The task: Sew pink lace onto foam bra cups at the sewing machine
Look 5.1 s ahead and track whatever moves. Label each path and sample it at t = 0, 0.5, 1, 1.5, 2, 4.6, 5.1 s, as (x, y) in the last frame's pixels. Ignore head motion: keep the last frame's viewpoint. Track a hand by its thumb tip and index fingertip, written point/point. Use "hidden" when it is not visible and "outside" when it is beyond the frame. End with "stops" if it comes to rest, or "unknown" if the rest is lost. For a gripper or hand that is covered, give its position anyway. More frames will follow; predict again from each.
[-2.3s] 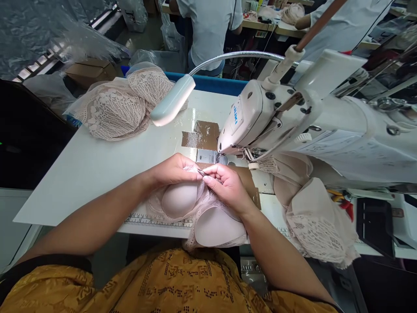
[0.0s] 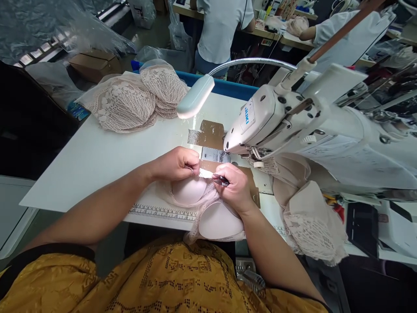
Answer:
small metal thread snips: (218, 180) (219, 192) (220, 181) (223, 173) hidden (247, 179) (247, 179)
scissors with yellow and red handles: (336, 205) (336, 205) (336, 205) (336, 205) (336, 205) (334, 210) (332, 243)
left hand: (193, 170)/(195, 180) (196, 170)/(193, 180) (204, 176)/(203, 181) (208, 171)/(207, 172) (207, 170)/(205, 174) unknown
right hand: (215, 178)/(215, 182) (213, 183)/(211, 184) (206, 182)/(209, 169) (211, 173)/(211, 176) (216, 166)/(218, 178) (330, 219)/(339, 212) (324, 256)/(336, 237)

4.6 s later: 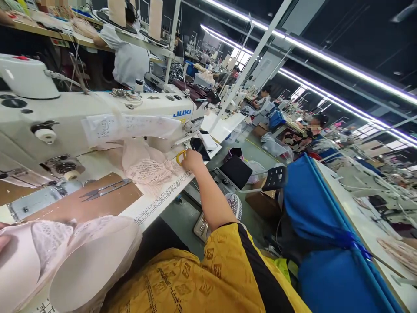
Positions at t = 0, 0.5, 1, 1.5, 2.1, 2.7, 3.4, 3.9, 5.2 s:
scissors with yellow and red handles: (183, 156) (190, 175) (197, 181) (171, 193) (41, 235) (15, 236) (20, 235) (16, 237) (31, 237)
right hand: (187, 162)/(188, 155) (196, 184)/(194, 168) (198, 186)/(197, 170) (176, 191)/(172, 176) (59, 247)/(45, 225) (77, 228)/(61, 216) (81, 226)/(66, 215) (77, 229)/(63, 219) (72, 231)/(72, 220)

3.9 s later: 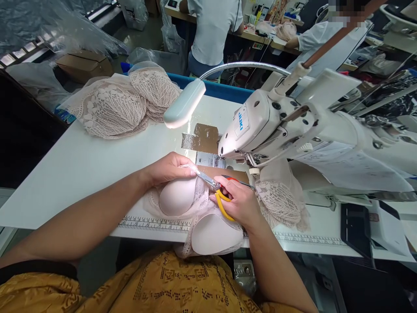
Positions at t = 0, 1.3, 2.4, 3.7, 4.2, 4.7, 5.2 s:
pink foam bra cup with lace: (177, 195) (177, 201) (178, 200) (170, 178) (175, 180) (175, 180) (180, 174)
pink foam bra cup with lace: (216, 234) (216, 234) (216, 234) (216, 234) (213, 238) (204, 225) (192, 215)
scissors with yellow and red handles: (220, 190) (219, 192) (220, 192) (233, 195) (275, 236) (303, 233) (326, 230)
left hand: (198, 174)/(197, 176) (201, 181)/(196, 185) (199, 181)/(197, 182) (183, 158)/(181, 149) (232, 236)/(230, 224) (207, 214)/(202, 222) (192, 204)/(212, 198)
right hand: (213, 194)/(212, 181) (211, 193)/(212, 184) (210, 201)/(211, 185) (229, 203)/(230, 184) (274, 242)/(276, 220) unknown

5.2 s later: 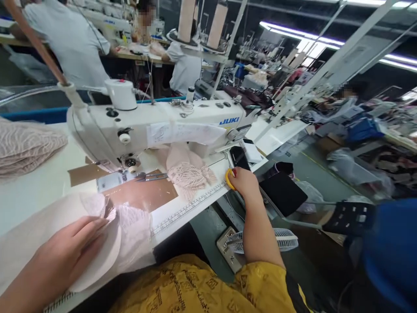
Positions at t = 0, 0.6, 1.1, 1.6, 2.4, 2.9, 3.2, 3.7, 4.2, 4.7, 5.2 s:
pink foam bra cup with lace: (59, 222) (53, 226) (71, 231) outside outside stops
pink foam bra cup with lace: (111, 248) (109, 251) (115, 256) outside outside stops
pink foam bra cup with lace: hidden hidden hidden hidden hidden hidden (188, 172) (181, 218) outside outside outside
pink foam bra cup with lace: hidden hidden hidden hidden hidden hidden hidden (169, 173) (62, 224) outside hidden
small metal thread snips: (151, 177) (151, 177) (151, 177) (151, 177) (151, 177) (163, 175) (186, 171) (192, 210) (195, 210) (77, 251) outside
scissors with yellow and red handles: (231, 175) (218, 165) (222, 165) stops
left hand: (98, 239)/(116, 217) (61, 246)/(73, 216) (55, 233)/(61, 223) unknown
right hand: (229, 174)/(232, 175) (214, 165)/(216, 160) (105, 233)/(92, 222) outside (147, 186)/(143, 184) (163, 179)/(160, 172) (183, 172)/(186, 173) (183, 229)/(185, 222) (188, 219)/(182, 221) (68, 261)/(72, 255) outside/(16, 290)

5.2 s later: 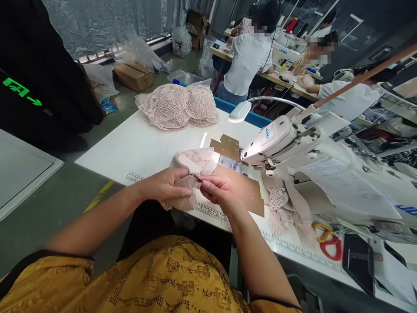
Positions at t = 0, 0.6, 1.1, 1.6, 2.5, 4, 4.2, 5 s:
pink foam bra cup with lace: (183, 193) (218, 212) (244, 243) (246, 217) (221, 235) (225, 200) (224, 209) (215, 209)
pink foam bra cup with lace: (196, 162) (196, 162) (180, 155) (144, 150) stops
small metal thread snips: (199, 179) (265, 206) stops
left hand: (194, 193)/(200, 182) (220, 223)/(231, 227) (182, 180)/(189, 173) (179, 198)/(192, 168) (216, 233)/(231, 201) (213, 226)/(208, 227) (196, 228)/(198, 224) (213, 206)/(215, 200)
right hand: (203, 181)/(194, 180) (224, 230)/(221, 199) (260, 239)/(246, 228) (233, 259)/(228, 242) (217, 216)/(215, 216) (246, 199)/(241, 197) (235, 207)/(234, 203) (218, 201)/(220, 209)

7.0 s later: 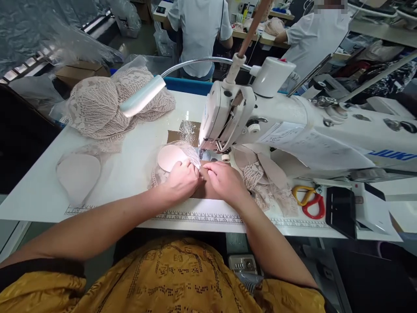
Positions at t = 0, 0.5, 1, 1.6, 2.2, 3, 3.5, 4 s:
pink foam bra cup with lace: (176, 163) (179, 167) (182, 153) (179, 150) (122, 179) (122, 179) (134, 172) (78, 179)
pink foam bra cup with lace: (79, 174) (79, 174) (79, 174) (79, 174) (79, 174) (134, 216) (171, 236) (175, 212)
left hand: (201, 174)/(196, 181) (196, 168)/(198, 166) (196, 161)/(201, 159) (195, 161)/(200, 152) (130, 196)/(132, 164) (111, 216)/(109, 234) (164, 184)/(166, 180) (136, 218)/(135, 182)
right hand: (210, 172)/(201, 171) (206, 173)/(199, 170) (208, 170)/(200, 162) (208, 172)/(199, 163) (206, 171)/(200, 165) (125, 243)/(137, 182) (177, 217)/(173, 201) (180, 234)/(176, 227)

